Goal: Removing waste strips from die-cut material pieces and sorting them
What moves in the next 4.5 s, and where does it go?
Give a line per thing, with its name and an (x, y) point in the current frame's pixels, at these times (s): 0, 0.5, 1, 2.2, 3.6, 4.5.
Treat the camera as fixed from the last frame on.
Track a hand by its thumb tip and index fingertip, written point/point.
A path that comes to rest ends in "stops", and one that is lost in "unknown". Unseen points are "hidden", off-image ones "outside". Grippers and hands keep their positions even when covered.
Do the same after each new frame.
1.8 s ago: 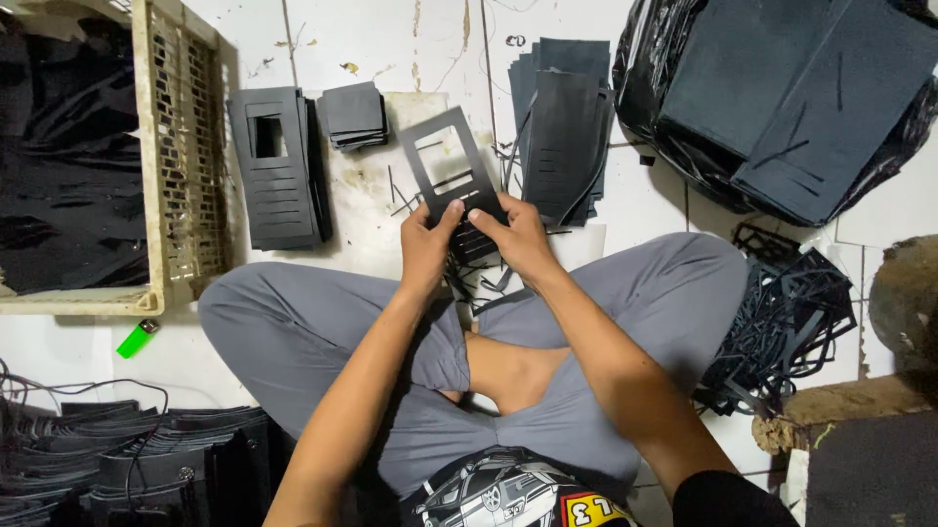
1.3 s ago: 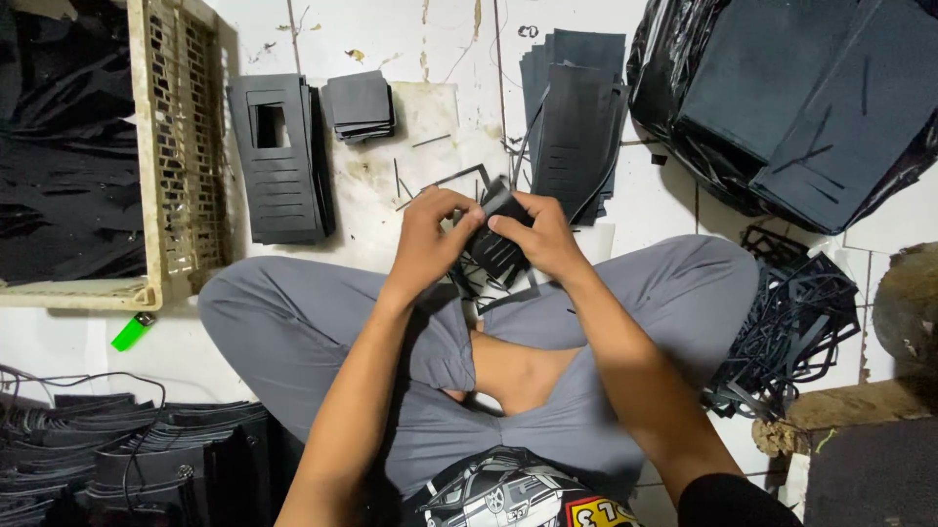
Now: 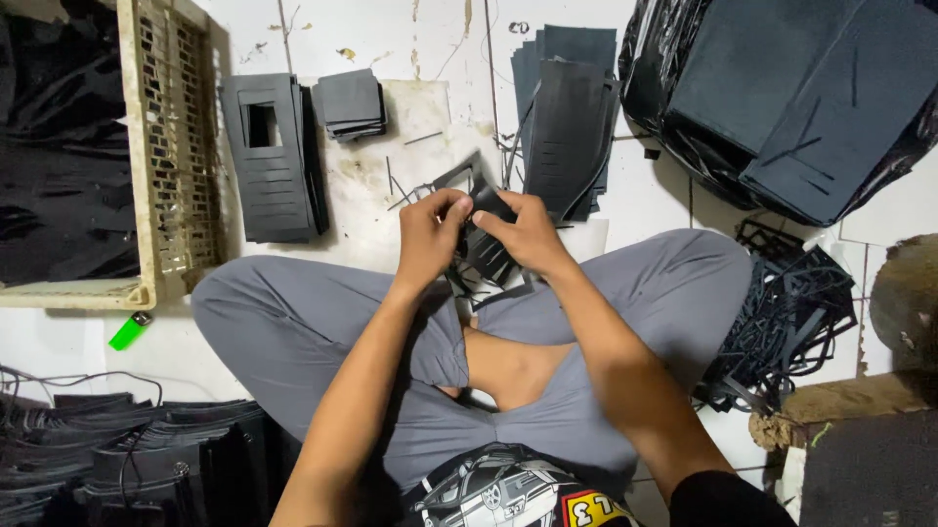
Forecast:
black slotted panel with window: (484, 227) (489, 233) (488, 231) (476, 179) (463, 173) (409, 11)
left hand: (466, 204)/(470, 210) (468, 207)/(474, 215) (464, 205)/(471, 211) (449, 191)/(450, 189) (432, 186)/(429, 149) (362, 136)/(359, 117)
right hand: (476, 220)/(478, 225) (476, 224)/(480, 228) (475, 226)/(481, 231) (483, 201)/(484, 192) (486, 204)/(482, 171) (452, 39)/(474, 17)

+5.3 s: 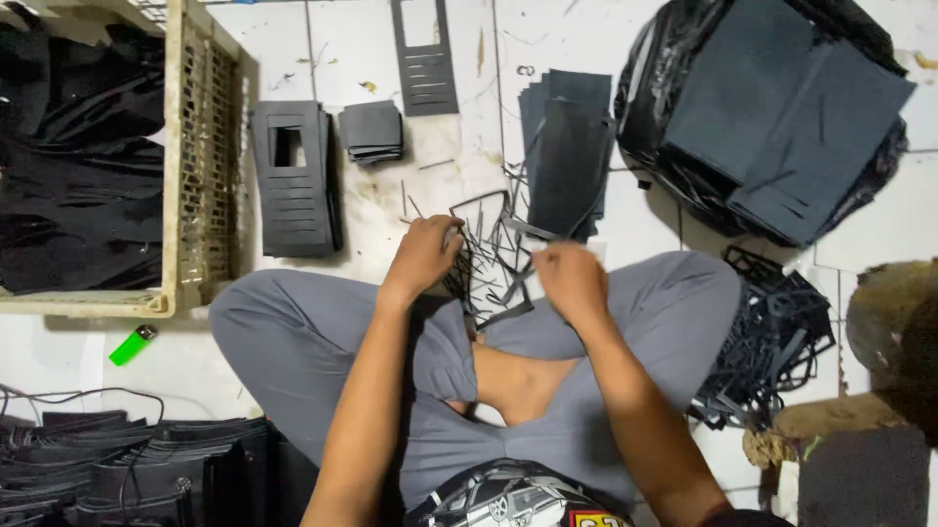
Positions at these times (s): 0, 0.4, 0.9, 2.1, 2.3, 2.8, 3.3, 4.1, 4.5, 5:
bunch of thin black waste strips: (488, 256) (488, 256) (488, 256) (481, 253) (474, 251) (475, 235) (746, 303) (861, 376) hidden hidden
left hand: (458, 236)/(460, 222) (465, 231)/(465, 215) (457, 204)/(463, 198) (450, 250)/(446, 238) (447, 256)/(432, 233) (462, 262)/(474, 238) (702, 354)/(752, 322) (814, 366)/(840, 361) (537, 239)/(547, 221) (534, 221)/(545, 200)
right hand: (540, 255)/(544, 266) (599, 206)/(603, 201) (552, 181)/(540, 172) (497, 278)/(510, 248) (490, 277)/(517, 242) (475, 273)/(479, 229) (694, 358)/(728, 314) (846, 412)/(861, 401) (632, 253)/(625, 236) (586, 215)/(592, 192)

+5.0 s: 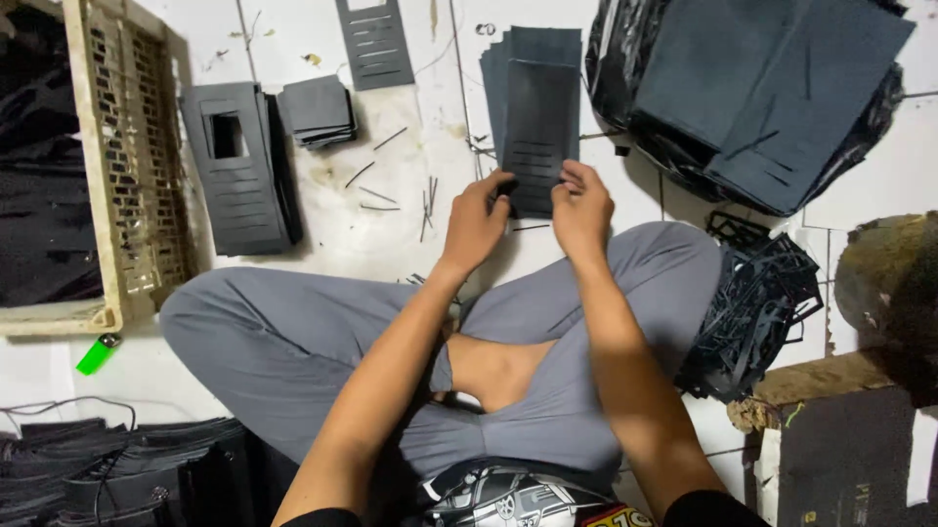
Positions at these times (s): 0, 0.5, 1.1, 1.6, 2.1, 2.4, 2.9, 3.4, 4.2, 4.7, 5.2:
black slotted panel with window: (538, 139) (511, 191) (457, 206) (442, 216) (439, 228) (441, 226) (459, 234) (430, 224) (346, 205) (232, 160) (230, 164)
small black rectangular cutout: hidden hidden (463, 174) (441, 206) (442, 223) (448, 227) (461, 156) (314, 106) stops
left hand: (502, 201)/(513, 177) (462, 179)/(465, 162) (421, 244)/(414, 196) (424, 217)/(427, 214) (411, 209)/(427, 228) (416, 209)/(428, 229) (424, 210)/(434, 217) (382, 203)/(385, 210) (281, 212)/(283, 198) (159, 189)/(153, 177) (160, 192)/(168, 185)
right hand: (559, 189)/(564, 163) (521, 207)/(545, 150) (476, 237)/(498, 172) (469, 243)/(472, 194) (448, 254)/(453, 192) (447, 239)/(463, 223) (462, 163)/(467, 143) (333, 76)/(313, 36) (351, 199)/(355, 165) (278, 203)/(270, 177) (258, 212)/(255, 207)

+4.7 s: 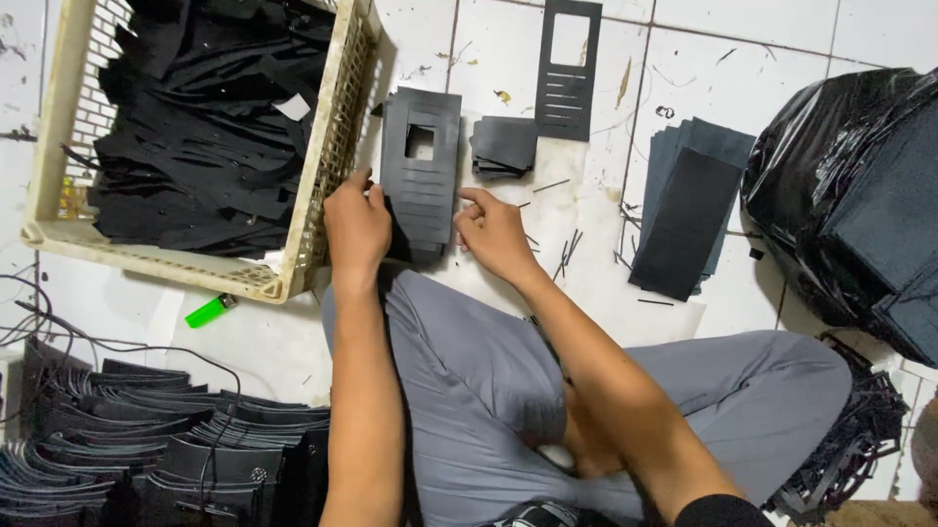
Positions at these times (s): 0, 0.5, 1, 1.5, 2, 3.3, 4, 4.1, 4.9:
black slotted panel with window: (684, 224) (684, 224) (684, 224) (684, 224) (689, 228) (606, 255) (598, 287) (600, 287) (577, 298)
small black rectangular cutout: hidden hidden hidden hidden hidden (627, 230) (636, 269) (624, 270) (687, 256)
left hand: (375, 185)/(366, 170) (376, 188)/(375, 181) (373, 195)/(370, 196) (519, 210)/(526, 207) (673, 263)/(666, 250) (600, 281)/(603, 252) (598, 269)/(604, 276) (608, 272)/(610, 281) (593, 267)/(599, 284)
right hand: (463, 224)/(458, 196) (447, 228)/(441, 221) (445, 226)/(446, 230) (708, 276)/(709, 269) (723, 282)/(720, 266) (655, 301)/(660, 267) (654, 297)/(650, 296) (651, 299)/(647, 294) (703, 271)/(697, 271)

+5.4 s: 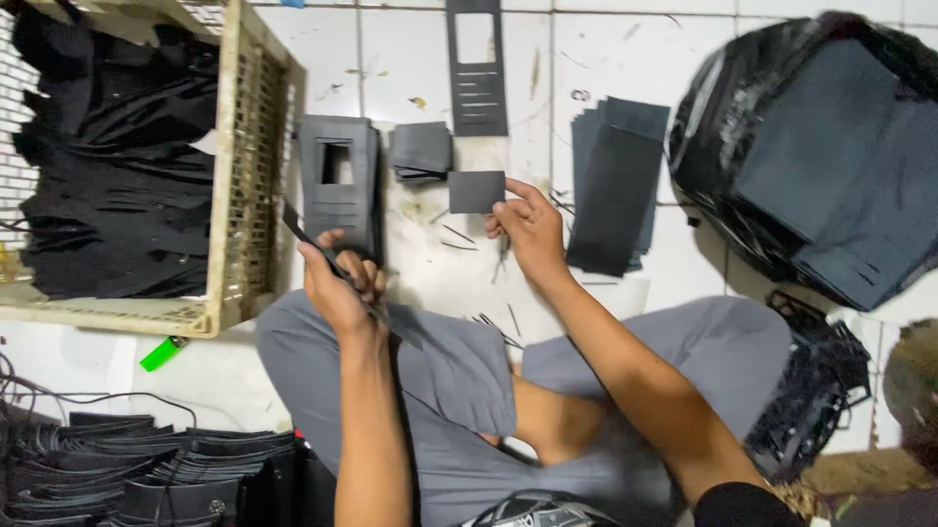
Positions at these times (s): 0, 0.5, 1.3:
black slotted panel with window: (334, 263) (372, 245) (321, 193)
small black rectangular cutout: (476, 192) (415, 146) (415, 146)
left hand: (295, 247)/(339, 232) (312, 228)/(345, 222) (291, 219)/(279, 201)
right hand: (500, 207)/(504, 183) (460, 192)/(448, 201) (370, 232)/(372, 218)

